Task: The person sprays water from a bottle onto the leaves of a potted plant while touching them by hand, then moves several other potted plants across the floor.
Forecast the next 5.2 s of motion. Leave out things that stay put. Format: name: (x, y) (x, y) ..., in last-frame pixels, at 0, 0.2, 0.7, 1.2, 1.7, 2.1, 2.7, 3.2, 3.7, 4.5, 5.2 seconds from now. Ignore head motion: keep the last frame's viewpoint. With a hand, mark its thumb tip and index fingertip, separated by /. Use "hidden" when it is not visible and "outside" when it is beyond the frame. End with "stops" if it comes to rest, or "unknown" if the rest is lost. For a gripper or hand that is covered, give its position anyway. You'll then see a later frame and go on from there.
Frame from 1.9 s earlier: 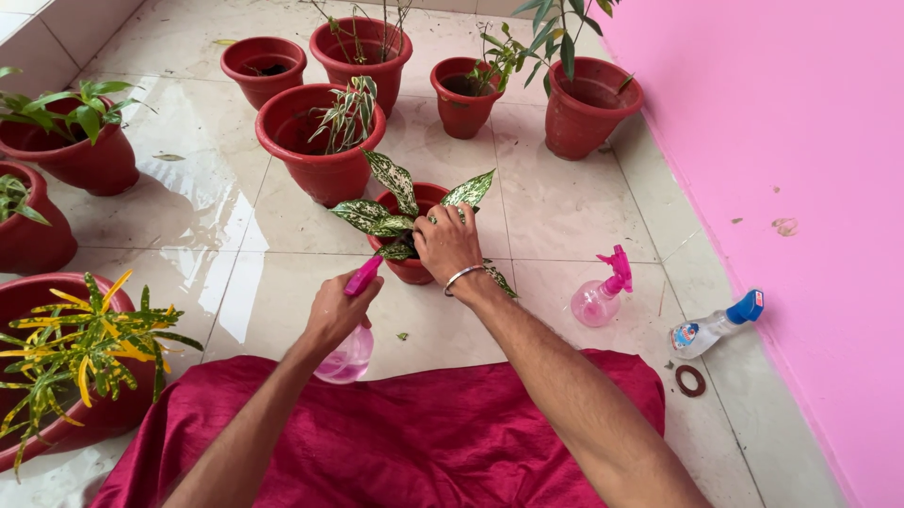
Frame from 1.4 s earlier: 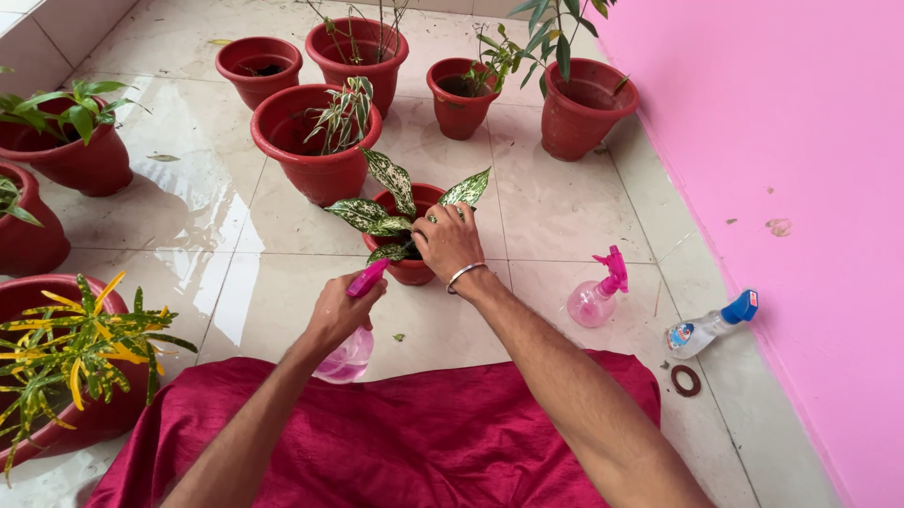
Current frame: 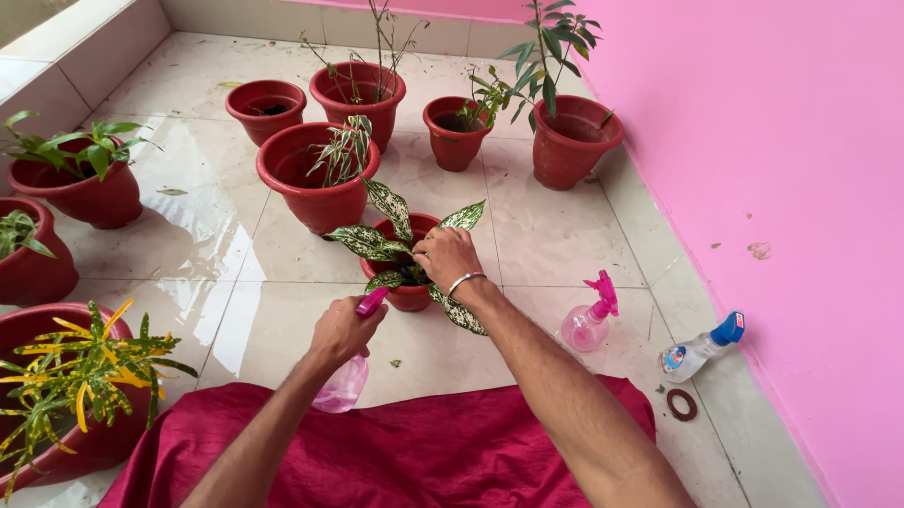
pink spray bottle: (346, 364) (349, 364) (352, 364) (362, 367) (365, 369) (370, 367) (373, 365) (411, 331) (433, 305) (521, 297) (523, 321)
left hand: (386, 306)/(373, 322) (384, 304)/(370, 329) (385, 302)/(375, 327) (397, 303)/(386, 327) (403, 307)/(391, 326) (404, 303)/(395, 309) (409, 302)/(398, 306) (423, 263)/(422, 267) (448, 241)/(431, 228) (442, 242)/(435, 237) (413, 279)/(417, 281)
right hand: (415, 258)/(416, 253) (415, 259)/(416, 255) (415, 262)/(416, 260) (418, 262)/(418, 259) (421, 263)/(420, 262) (423, 266)/(421, 263) (418, 271)/(418, 249) (459, 227)/(468, 237) (428, 312)/(436, 235) (510, 262)/(508, 276) (484, 293)/(481, 281)

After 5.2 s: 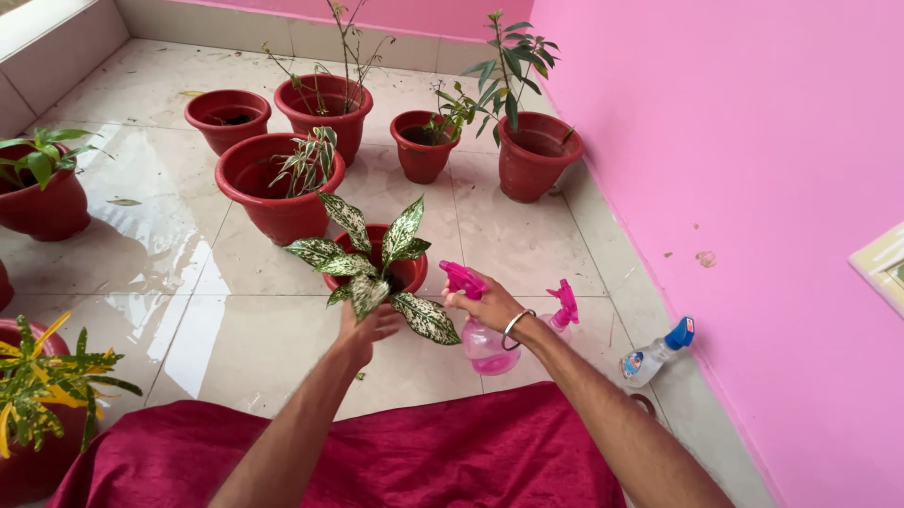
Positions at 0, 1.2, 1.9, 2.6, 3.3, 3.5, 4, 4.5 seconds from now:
left hand: (378, 288)/(382, 291) (380, 272)/(378, 260) (374, 260)/(385, 260) (377, 260)/(382, 257) (372, 259)/(380, 261) (371, 261)/(379, 262) (371, 261)/(380, 263) (380, 276)/(389, 275)
right hand: (447, 301)/(445, 290) (431, 300)/(431, 303) (432, 300)/(441, 313) (427, 297)/(429, 304) (434, 298)/(442, 311) (435, 293)/(435, 302) (434, 287)/(435, 297) (439, 294)/(436, 299)

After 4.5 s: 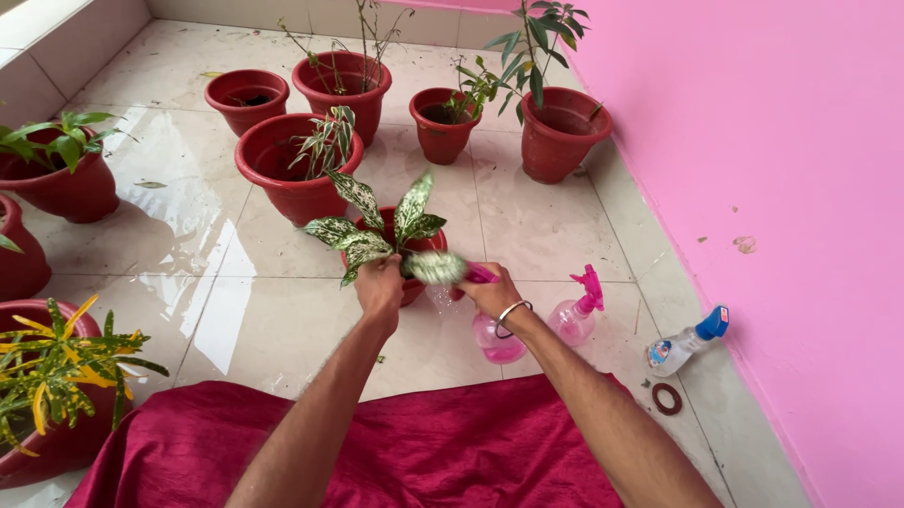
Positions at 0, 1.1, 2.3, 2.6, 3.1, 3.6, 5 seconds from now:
pink spray bottle: (496, 323) (506, 310) (505, 310) (505, 307) (509, 310) (518, 314) (510, 301)
left hand: (392, 259)/(402, 258) (405, 259)/(386, 247) (383, 260)/(395, 250) (381, 265)/(396, 250) (381, 262)/(392, 248) (377, 253)/(385, 247) (425, 248)/(404, 230)
right hand: (453, 278)/(451, 283) (451, 271)/(454, 282) (450, 275)/(451, 285) (452, 270)/(454, 280) (452, 272)/(456, 283) (463, 273)/(471, 289) (456, 258)/(458, 265)

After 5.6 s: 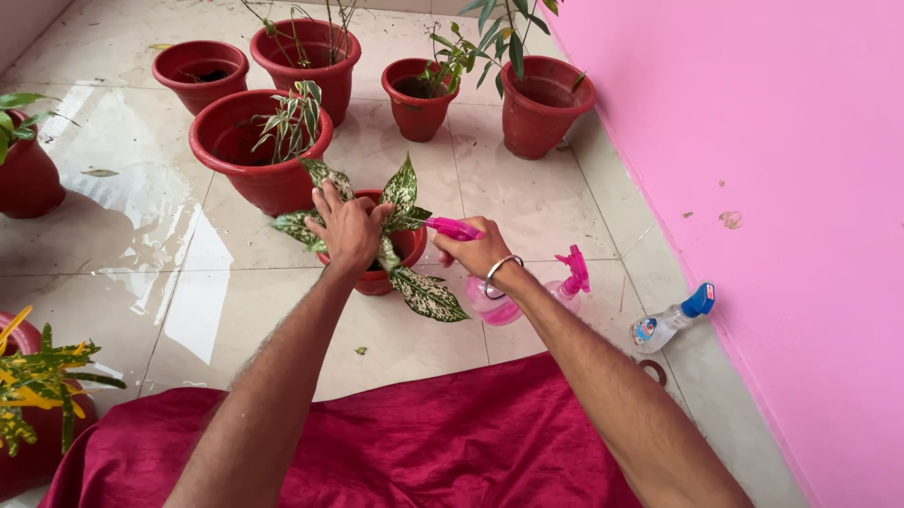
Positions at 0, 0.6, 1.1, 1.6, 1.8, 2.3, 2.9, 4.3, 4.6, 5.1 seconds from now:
pink spray bottle: (489, 284) (483, 288) (476, 283) (467, 284) (470, 287) (484, 297) (485, 298) (489, 293) (492, 294) (481, 293)
left hand: (392, 204)/(375, 218) (363, 207)/(347, 185) (347, 211)/(303, 172) (357, 215)/(345, 203) (360, 226)/(337, 220) (352, 224)/(337, 269) (373, 242)/(363, 216) (383, 255)/(382, 238) (387, 254)/(384, 232) (384, 248)/(385, 232)
right hand: (435, 236)/(435, 242) (422, 248)/(433, 263) (414, 239)/(418, 247) (400, 243)/(410, 256) (403, 249)/(412, 261) (414, 263)/(429, 274) (418, 258)/(423, 268) (429, 253)/(434, 261) (433, 253)/(445, 267) (428, 247)/(431, 257)

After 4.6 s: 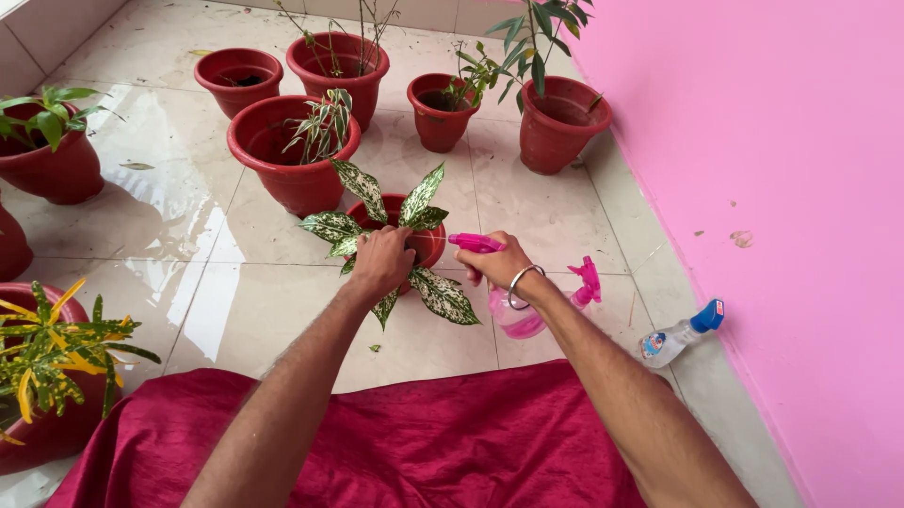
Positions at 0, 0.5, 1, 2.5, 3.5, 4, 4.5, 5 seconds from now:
pink spray bottle: (511, 296) (501, 295) (500, 295) (480, 283) (490, 281) (521, 289) (545, 299) (545, 296)
left hand: (410, 254)/(408, 232) (408, 247)/(410, 233) (400, 244)/(408, 237) (385, 227)/(392, 229) (455, 232)/(462, 204) (504, 219)/(511, 212) (552, 243)/(541, 239) (561, 255)/(552, 245)
right hand: (456, 254)/(467, 268) (452, 248)/(454, 258) (449, 249)/(454, 262) (429, 231)/(432, 240) (468, 237)/(467, 229) (495, 248)/(506, 241) (526, 272)/(543, 269) (538, 285)/(553, 270)

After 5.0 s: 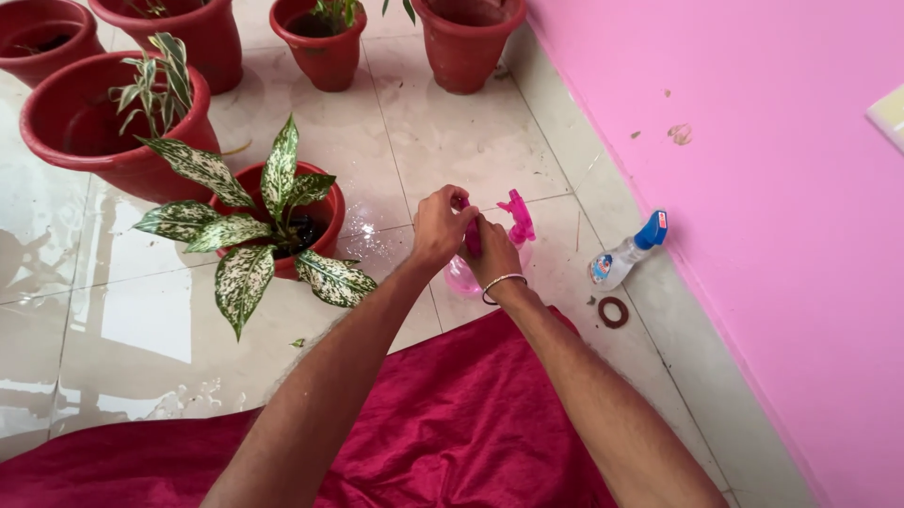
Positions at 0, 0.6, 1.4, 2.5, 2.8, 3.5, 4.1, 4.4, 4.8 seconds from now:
pink spray bottle: (465, 260) (465, 261) (476, 264) (507, 254) (520, 254) (521, 250) (510, 246) stops
pink spray bottle: (511, 243) (511, 243) (515, 248) (560, 247) stops
left hand: (473, 209)/(463, 198) (480, 214)/(470, 203) (495, 236)/(463, 220) (531, 229)/(513, 211) (550, 226)/(531, 208) (531, 212)/(524, 210) (373, 157)/(373, 162) (223, 168)/(226, 170) (154, 218)/(159, 205)
right hand: (456, 247)/(471, 226) (465, 256)/(476, 230) (517, 223)/(546, 187) (580, 223)/(590, 206) (592, 223)/(604, 206) (584, 200)/(590, 193) (418, 195)/(424, 199) (356, 210)/(361, 207) (329, 214)/(333, 195)

